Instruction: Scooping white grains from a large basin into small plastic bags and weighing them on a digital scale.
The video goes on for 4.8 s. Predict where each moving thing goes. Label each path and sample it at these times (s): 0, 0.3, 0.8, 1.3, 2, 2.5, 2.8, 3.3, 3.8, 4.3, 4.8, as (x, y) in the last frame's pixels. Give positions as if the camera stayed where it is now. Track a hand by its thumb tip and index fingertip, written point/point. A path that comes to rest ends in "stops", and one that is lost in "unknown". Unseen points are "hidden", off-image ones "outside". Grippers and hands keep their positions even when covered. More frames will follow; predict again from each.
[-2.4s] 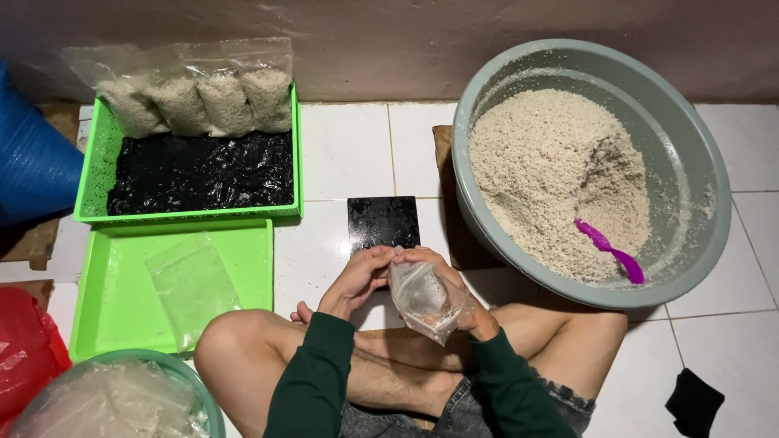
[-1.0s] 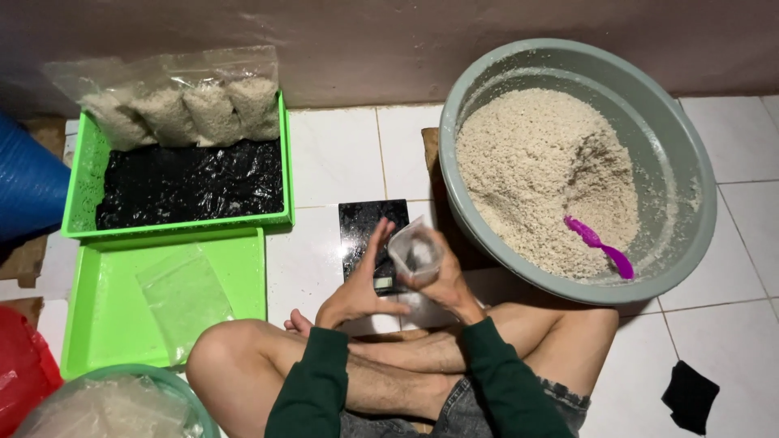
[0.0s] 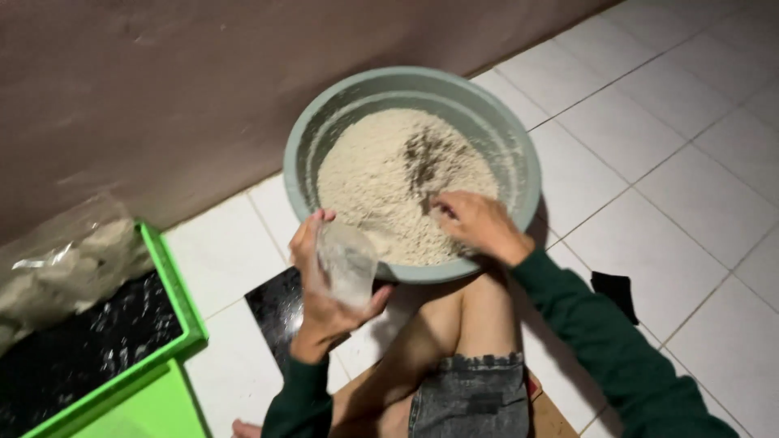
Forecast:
small clear plastic bag: (348, 263) (398, 205) (396, 205) (388, 200) (387, 197) (391, 199) stops
purple plastic scoop: (463, 213) (468, 207) (470, 182) (476, 146) (477, 193) (452, 154) (433, 156) (429, 157) (421, 160) (447, 134) (460, 193)
left hand: (398, 288)/(325, 211) (432, 228)/(382, 172) (429, 224)/(375, 176) (418, 215)/(364, 176) (424, 212)/(362, 174) (421, 215)/(360, 173) (418, 218)/(362, 172) (414, 219)/(364, 176) (414, 220)/(365, 178) (415, 214)/(348, 175) (416, 221)/(363, 172)
right hand: (441, 221)/(437, 204) (487, 214)/(496, 208) (484, 184)/(488, 182) (491, 147)/(498, 152) (491, 190)/(500, 200) (482, 157)/(483, 174) (458, 162)/(463, 172) (453, 165)/(467, 165) (446, 164)/(458, 161) (480, 144)/(487, 142) (475, 191)/(487, 195)

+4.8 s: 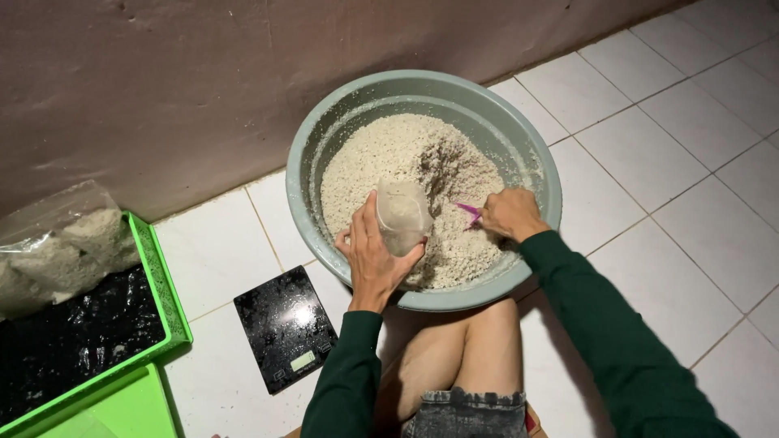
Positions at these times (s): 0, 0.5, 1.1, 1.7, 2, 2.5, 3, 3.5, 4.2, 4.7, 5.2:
purple plastic scoop: (470, 213) (478, 218) (469, 178) (453, 189) (442, 192) (456, 167) (490, 215) (483, 222) (482, 180) (456, 192) (446, 193)
right hand: (486, 212)/(497, 217) (497, 216)/(501, 229) (502, 181)/(501, 200) (473, 199)/(479, 197) (469, 204)/(477, 198) (491, 188)/(491, 181) (508, 215)/(519, 216) (505, 225)/(511, 234) (515, 190)/(512, 198) (480, 204)/(480, 201) (473, 206)/(478, 206)

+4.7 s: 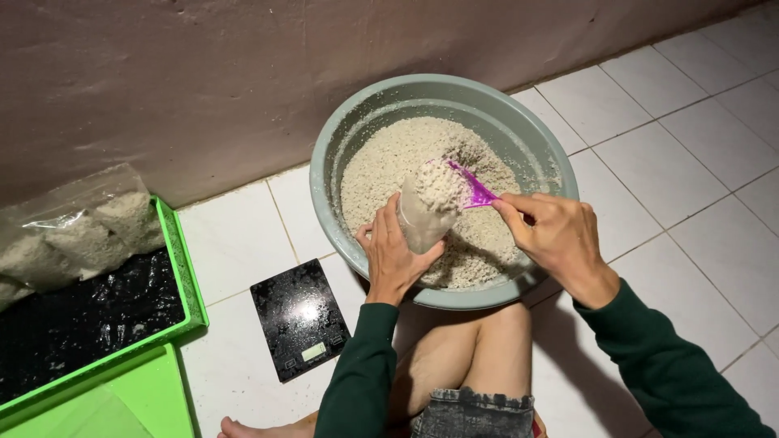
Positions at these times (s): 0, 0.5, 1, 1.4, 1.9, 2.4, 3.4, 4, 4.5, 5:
purple plastic scoop: (477, 192) (468, 192) (469, 186) (519, 203) (487, 228) (498, 231) (479, 197) (468, 196) (468, 197) (515, 189)
right hand: (500, 205)/(500, 203) (494, 206)/(498, 208) (506, 200)/(508, 200) (533, 208)/(545, 213) (505, 223)/(512, 229) (518, 232)/(522, 244) (501, 208)/(500, 206) (493, 208)/(496, 205) (496, 205)/(498, 202) (529, 196)/(538, 200)

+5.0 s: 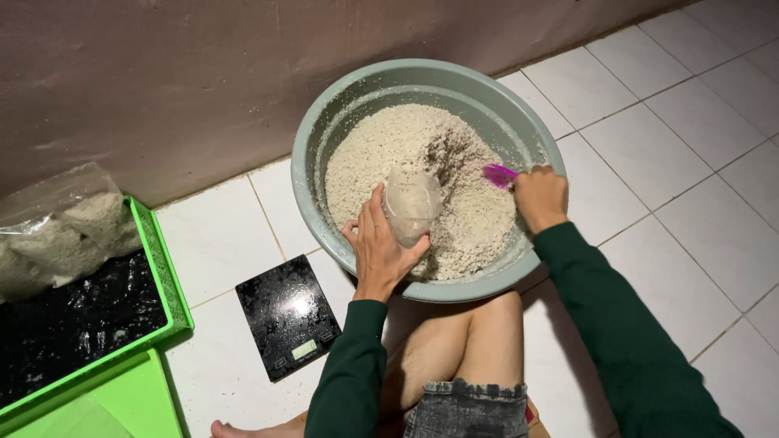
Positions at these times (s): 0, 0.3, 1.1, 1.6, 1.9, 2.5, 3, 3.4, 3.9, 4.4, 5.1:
purple plastic scoop: (503, 176) (470, 190) (492, 210) (474, 177) (463, 183) (452, 184) (449, 188) (485, 166) (470, 203) (486, 216) (477, 167)
right hand: (517, 184)/(526, 187) (491, 195)/(497, 199) (514, 211)/(513, 218) (500, 186)/(495, 188) (487, 190)/(483, 189) (479, 195)/(485, 197) (479, 198)/(485, 196) (517, 177)/(519, 179) (484, 206)/(497, 207) (506, 215)/(510, 224) (505, 175)/(499, 181)

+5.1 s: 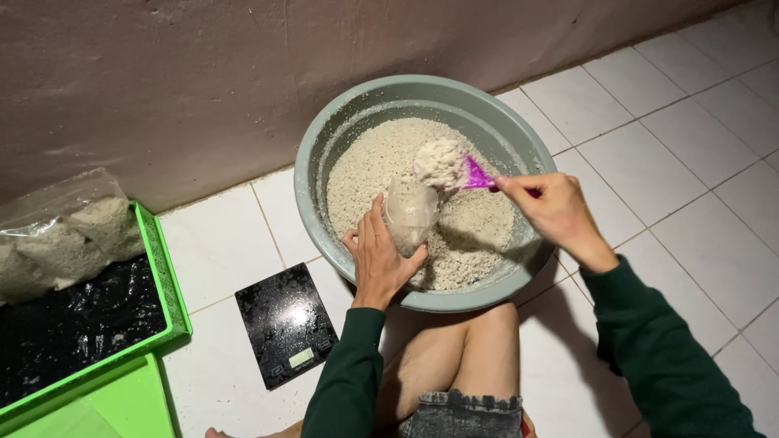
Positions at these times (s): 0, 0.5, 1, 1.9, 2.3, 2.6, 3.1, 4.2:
purple plastic scoop: (477, 176) (461, 191) (454, 192) (499, 188) (468, 207) (480, 226) (499, 197) (449, 192)
right hand: (503, 185)/(498, 190) (482, 198)/(477, 197) (477, 205)/(480, 203) (514, 193)/(525, 198) (483, 210)/(493, 216) (500, 224)/(502, 233) (524, 205)/(525, 220) (474, 205)/(482, 207)

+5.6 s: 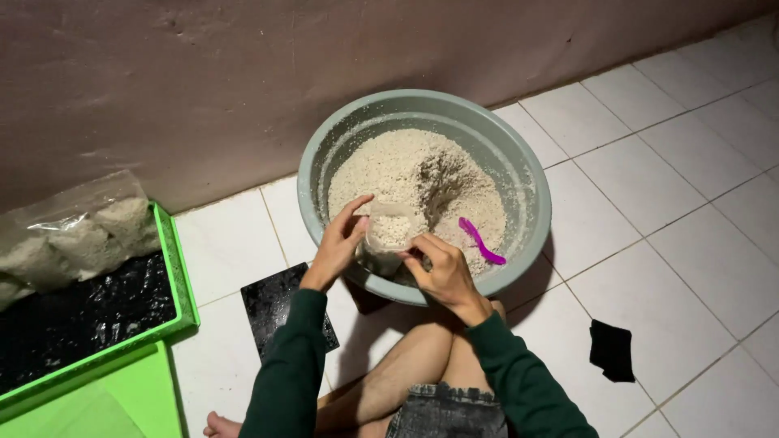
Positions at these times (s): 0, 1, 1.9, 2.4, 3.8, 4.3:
small clear plastic bag: (388, 236) (378, 235) (273, 241) (249, 303) (291, 295) (292, 294)
left hand: (366, 220)/(373, 205) (355, 213)/(349, 208) (230, 242)/(224, 243) (222, 316)/(221, 312) (235, 328)/(240, 306) (236, 337)/(240, 305)
right hand: (402, 257)/(407, 253) (404, 239)/(406, 237) (315, 220)/(321, 218) (277, 288)/(274, 284) (323, 299)/(310, 278) (321, 299)/(309, 280)

